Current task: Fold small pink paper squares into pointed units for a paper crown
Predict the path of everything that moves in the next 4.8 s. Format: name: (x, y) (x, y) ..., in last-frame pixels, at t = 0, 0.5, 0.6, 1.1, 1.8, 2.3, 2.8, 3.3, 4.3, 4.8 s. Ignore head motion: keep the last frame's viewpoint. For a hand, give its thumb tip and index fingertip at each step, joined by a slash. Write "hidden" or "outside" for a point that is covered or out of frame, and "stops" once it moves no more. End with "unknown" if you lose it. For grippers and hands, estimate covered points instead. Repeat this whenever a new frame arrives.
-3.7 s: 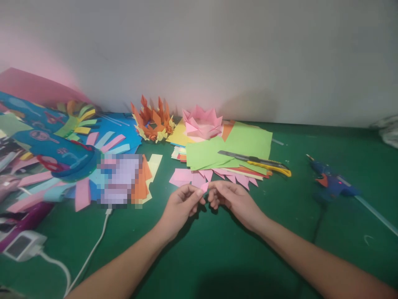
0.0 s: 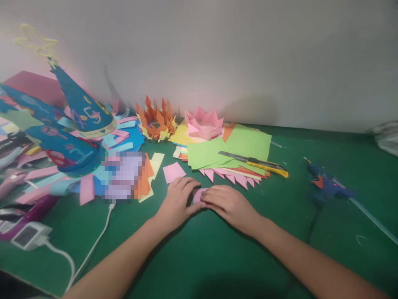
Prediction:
left hand: (216, 204)/(214, 189) (218, 205)/(216, 198) (216, 201)/(216, 199) (221, 201)/(220, 198) (220, 197)/(218, 199) (218, 200)/(216, 200) (218, 200)/(215, 195) (219, 199)/(214, 192) (215, 201)/(220, 203) (215, 204)/(222, 207)
right hand: (219, 208)/(213, 205) (219, 206)/(215, 198) (219, 206)/(216, 200) (222, 195)/(219, 189) (221, 198)/(219, 200) (222, 196)/(222, 201) (222, 195)/(223, 200) (225, 193)/(225, 197) (224, 194)/(223, 197) (223, 193)/(221, 187)

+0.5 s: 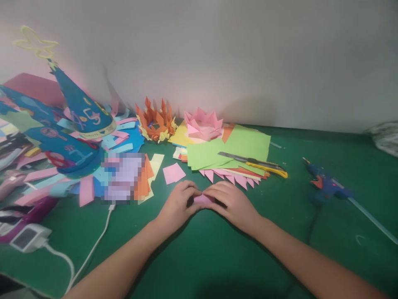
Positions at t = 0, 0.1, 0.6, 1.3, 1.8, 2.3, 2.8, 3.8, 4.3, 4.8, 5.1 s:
left hand: (218, 205)/(216, 199) (216, 201)/(216, 199) (221, 202)/(220, 198) (220, 197)/(218, 199) (218, 201)/(216, 201) (218, 201)/(215, 196) (219, 200)/(214, 193) (215, 201)/(220, 204) (215, 205)/(222, 207) stops
right hand: (219, 207)/(215, 199) (219, 206)/(216, 200) (222, 196)/(219, 189) (221, 199)/(219, 200) (222, 197)/(222, 201) (222, 196)/(223, 200) (225, 194)/(225, 197) (224, 195)/(223, 198) (223, 194)/(221, 187) (221, 206)/(219, 206) (226, 203)/(230, 210)

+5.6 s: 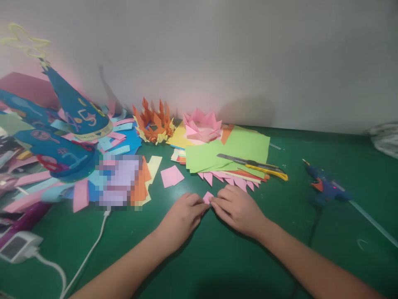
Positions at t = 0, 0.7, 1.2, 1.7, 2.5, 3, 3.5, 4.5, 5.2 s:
small pink paper square: (208, 199) (204, 204) (200, 207) (202, 201) stops
left hand: (214, 213)/(224, 211) (203, 210)/(209, 220) (202, 204)/(207, 203) (212, 207)/(211, 197) (210, 209)/(212, 211) (209, 209)/(214, 209) (209, 209)/(212, 207) (210, 212)/(213, 212) (215, 218)/(209, 223)
right hand: (226, 204)/(225, 206) (220, 204)/(221, 205) (219, 208)/(213, 209) (223, 209)/(217, 212) (216, 213)/(218, 216) (216, 209)/(219, 212) (217, 207)/(221, 210) (222, 219)/(218, 216) (223, 220)/(218, 215)

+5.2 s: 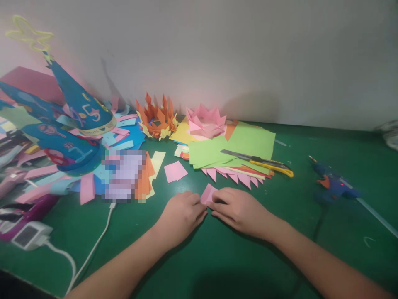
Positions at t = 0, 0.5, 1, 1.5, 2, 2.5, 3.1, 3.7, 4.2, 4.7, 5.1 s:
small pink paper square: (208, 196) (208, 199) (213, 205) (215, 210) stops
left hand: (219, 212)/(212, 218) (218, 211)/(213, 214) (221, 214)/(222, 212) (220, 214)/(224, 213) (217, 212)/(222, 212) (216, 212)/(222, 214) stops
right hand: (226, 215)/(222, 210) (228, 205)/(225, 208) (227, 200)/(218, 196) (229, 202)/(218, 195) (227, 200)/(219, 199) (225, 200)/(221, 204) (226, 204)/(222, 207) (228, 206)/(223, 208) stops

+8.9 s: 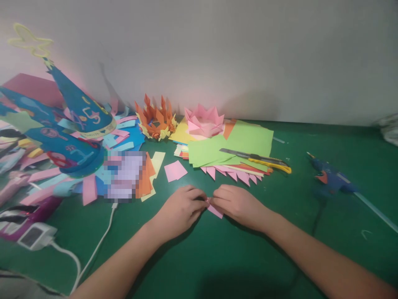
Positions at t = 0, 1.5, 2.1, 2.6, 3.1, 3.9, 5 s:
small pink paper square: (215, 210) (216, 206) (212, 195) stops
left hand: (218, 209)/(225, 210) (219, 210)/(224, 207) (220, 209)/(227, 209) (216, 210)/(226, 212) (216, 208)/(224, 213) (221, 205)/(222, 202) (220, 206)/(228, 209)
right hand: (228, 206)/(228, 210) (233, 208)/(237, 210) (230, 205)/(223, 206) (232, 205)/(225, 208) (228, 203)/(228, 207) (229, 202)/(227, 203) (236, 196)/(227, 196)

